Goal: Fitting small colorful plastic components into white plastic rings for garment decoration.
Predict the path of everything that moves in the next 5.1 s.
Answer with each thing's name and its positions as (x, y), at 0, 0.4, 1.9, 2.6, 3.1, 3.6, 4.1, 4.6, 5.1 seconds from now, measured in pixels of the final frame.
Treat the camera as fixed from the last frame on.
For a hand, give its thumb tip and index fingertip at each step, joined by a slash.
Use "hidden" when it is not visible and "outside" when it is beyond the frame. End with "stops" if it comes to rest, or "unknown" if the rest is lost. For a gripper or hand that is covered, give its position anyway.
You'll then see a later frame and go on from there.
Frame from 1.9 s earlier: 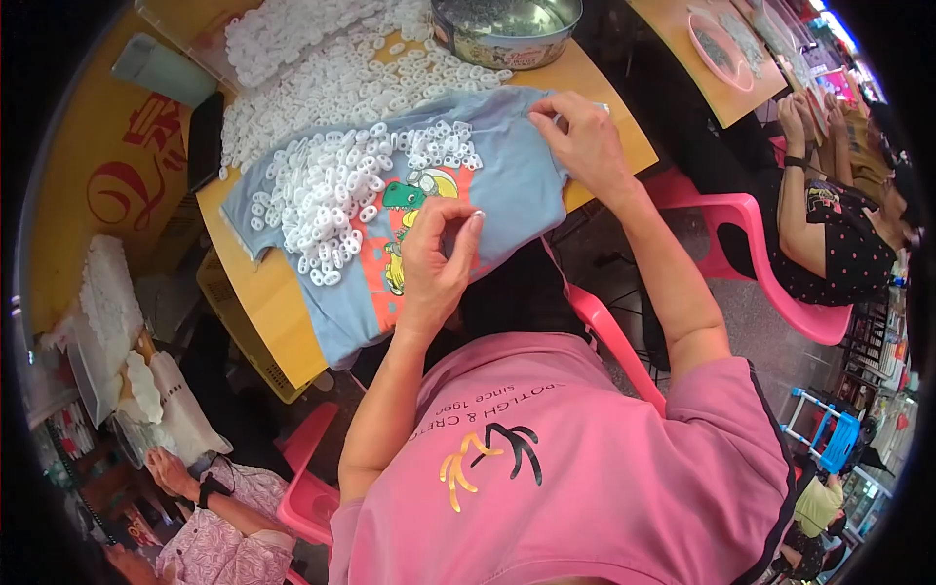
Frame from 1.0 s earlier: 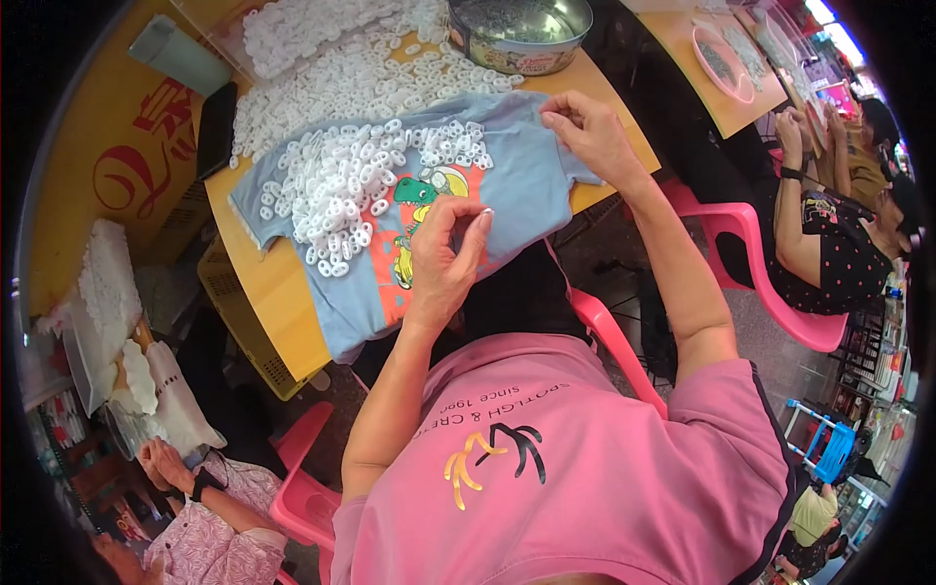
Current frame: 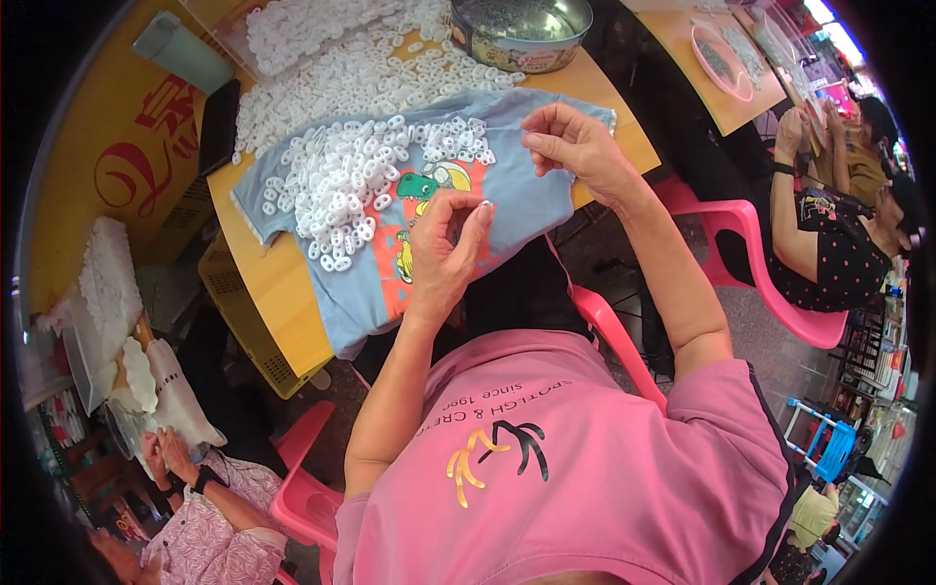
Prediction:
small white plastic insert: (487, 203) hidden (465, 202) (464, 204) (509, 172) (512, 171) (484, 178) (453, 190) (447, 193)
right hand: (530, 133)/(520, 126) (530, 131)/(524, 131) (523, 140)/(514, 139) (527, 138)/(523, 135) (538, 137)/(528, 141) (543, 137)/(530, 143) (509, 159)/(498, 164) (471, 170)/(464, 176) (464, 176)/(459, 181)

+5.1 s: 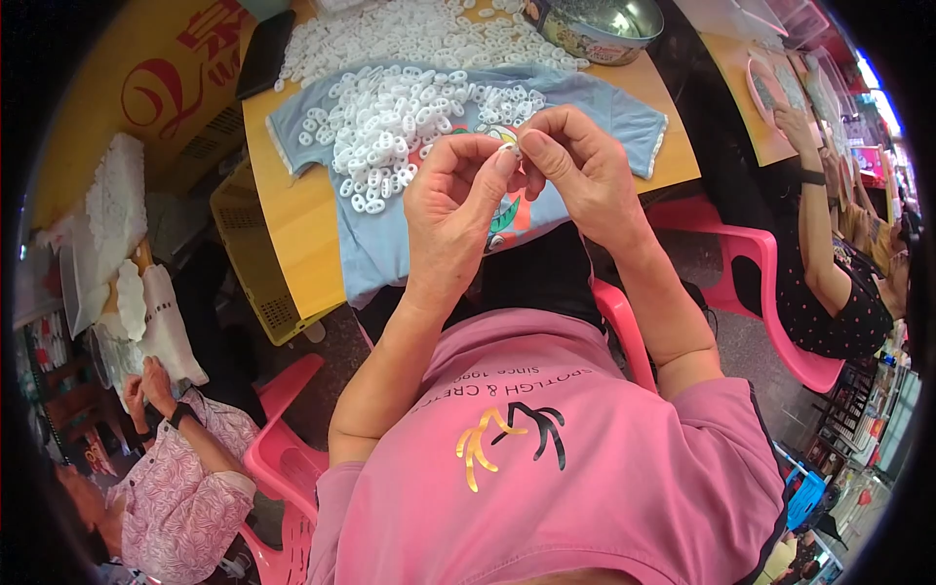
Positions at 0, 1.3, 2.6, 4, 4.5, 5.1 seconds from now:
small white plastic insert: (510, 149) (496, 167) (475, 204) (420, 173) (442, 156) (446, 145)
left hand: (507, 156)/(504, 151) (492, 168)/(490, 169) (474, 211)/(473, 209) (420, 177)/(423, 174) (438, 161)/(440, 153) (444, 152)/(446, 151)
right hand: (530, 137)/(521, 142) (517, 165)/(520, 155) (485, 212)/(496, 211) (444, 142)/(436, 128) (463, 146)/(458, 132) (488, 128)/(472, 118)

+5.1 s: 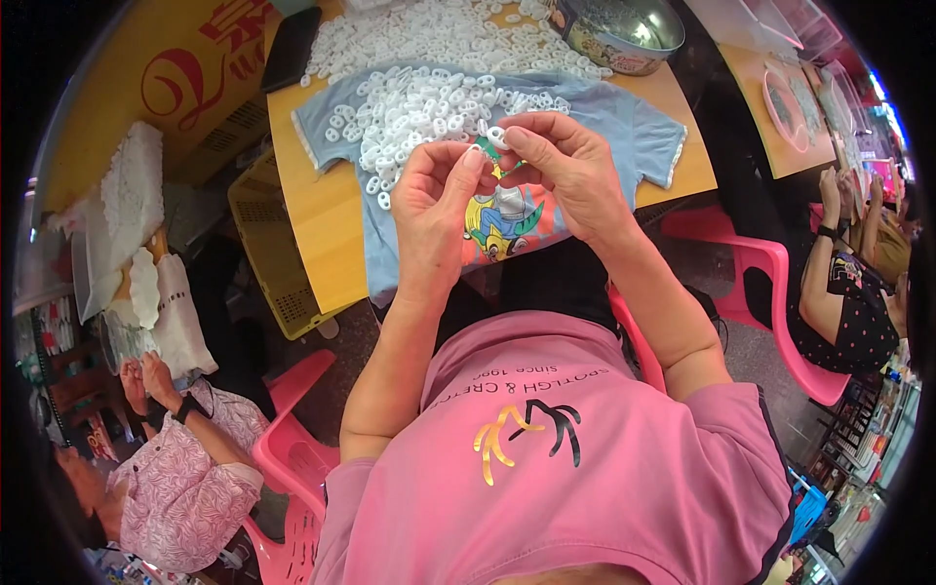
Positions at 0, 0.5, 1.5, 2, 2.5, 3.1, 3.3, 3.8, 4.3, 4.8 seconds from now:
white oval plastic ring: (497, 136) (499, 136) (483, 140) (473, 162) (460, 193) (405, 206) (258, 219) hidden hidden hidden
small white plastic insert: hidden hidden hidden hidden hidden hidden hidden (564, 138) (557, 135) (528, 137)
left hand: (475, 154)/(476, 154) (480, 155)/(481, 156) (477, 154)/(478, 156) (455, 166)/(482, 142) (449, 206)/(489, 179) (389, 211)/(415, 173) (272, 220)/(264, 190) (263, 245)/(244, 238) (428, 199)/(427, 173) (526, 157)/(523, 133)
right hand: (518, 133)/(502, 123) (518, 134)/(503, 123) (501, 151)/(492, 138) (492, 157)/(481, 113) (478, 191)/(471, 125) (440, 205)/(426, 154) (528, 159)/(516, 139) (578, 145)/(582, 137) (565, 139)/(572, 133) (544, 137)/(531, 146)

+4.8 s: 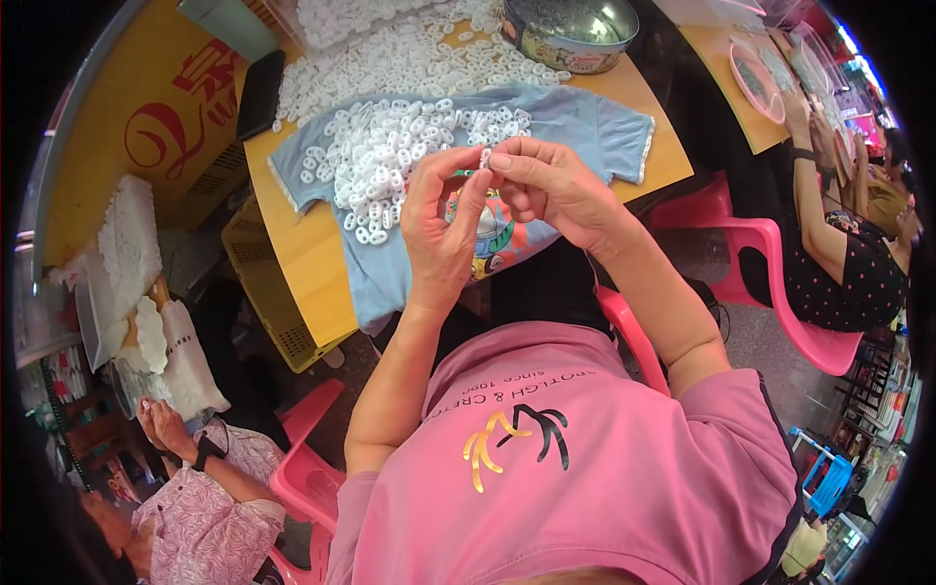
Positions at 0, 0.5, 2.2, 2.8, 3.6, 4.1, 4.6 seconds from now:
small white plastic insert: (486, 158) (476, 166) (470, 190) (486, 184) stops
left hand: (486, 177)/(480, 155) (465, 176)/(466, 163) (466, 194)/(468, 189) (480, 188)/(482, 186) stops
right hand: (501, 155)/(491, 166) (492, 160)/(484, 157) (528, 163)/(526, 156) (498, 162)/(489, 171) stops

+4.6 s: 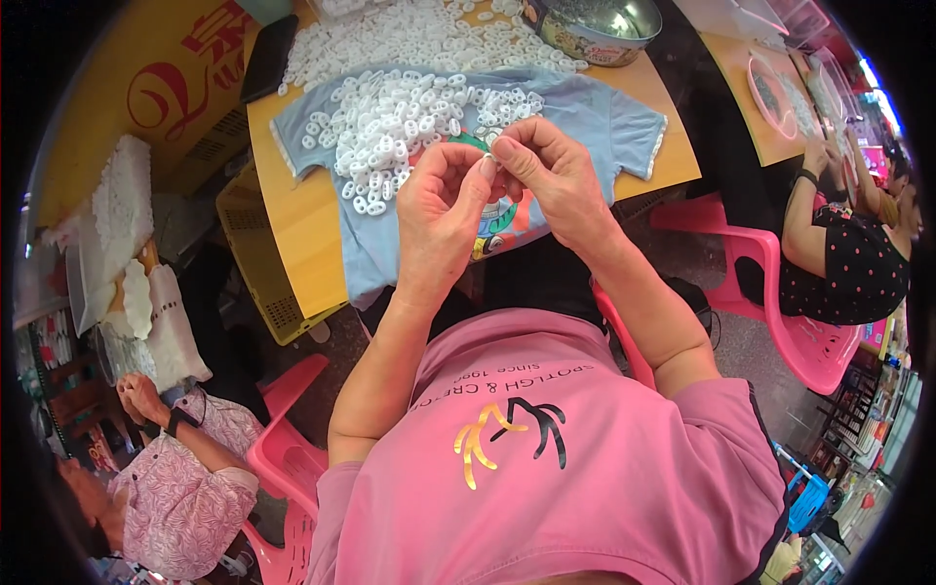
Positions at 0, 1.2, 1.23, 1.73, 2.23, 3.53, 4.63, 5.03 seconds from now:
small white plastic insert: (488, 156) (459, 144) (452, 145) (414, 203) (413, 213) (420, 224) (425, 232) (425, 232)
left hand: (491, 162)/(489, 163) (456, 152)/(462, 152) (447, 151)/(452, 151) (407, 207)/(410, 204) (407, 217)/(410, 213) (415, 230)/(416, 224) (421, 236)/(422, 230) (419, 236)/(420, 232)
right hand: (503, 143)/(497, 153) (504, 136)/(504, 129) (508, 131)/(508, 124) (481, 168)/(481, 160) (504, 141)/(504, 135) (490, 148)/(486, 135) (565, 177)/(561, 161) (556, 165)/(551, 150)

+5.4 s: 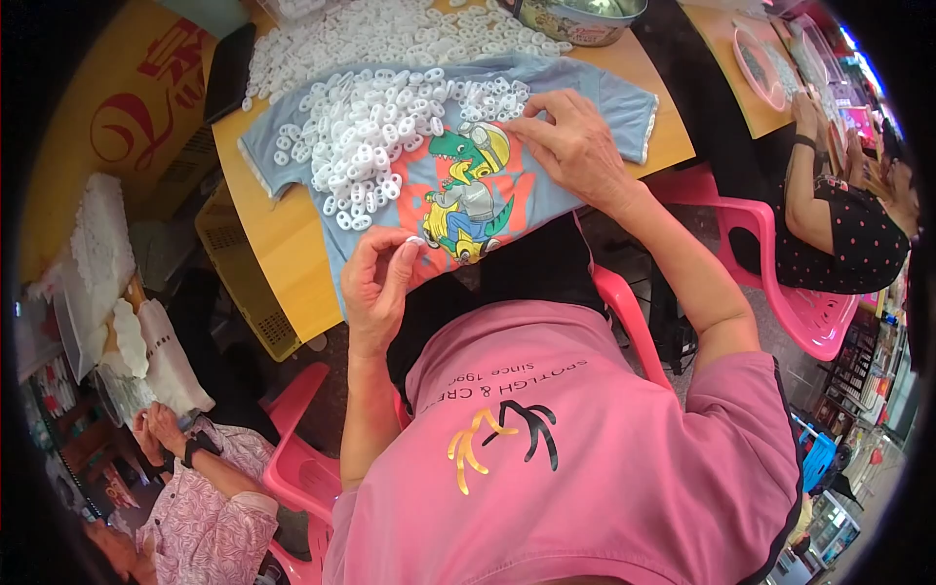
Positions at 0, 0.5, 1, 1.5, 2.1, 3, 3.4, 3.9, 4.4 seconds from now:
small white plastic insert: (415, 240) (418, 238) (396, 207) (428, 173) (439, 168) (447, 152) (465, 182) (446, 228) (423, 236)
left hand: (410, 245)/(410, 240) (412, 243)/(412, 238) (398, 214)/(400, 211) (425, 183)/(425, 177) (441, 177)/(438, 176) (444, 156)/(448, 156) (459, 187)/(458, 189) (441, 230)/(442, 232) (421, 241)/(424, 244)
right hand: (530, 138)/(521, 123) (515, 124)/(522, 115) (513, 130)/(518, 122) (454, 153)/(446, 156) (452, 165)/(450, 160) (475, 154)/(468, 136) (493, 181)/(491, 179) (467, 233)/(468, 226) (440, 240)/(447, 236)

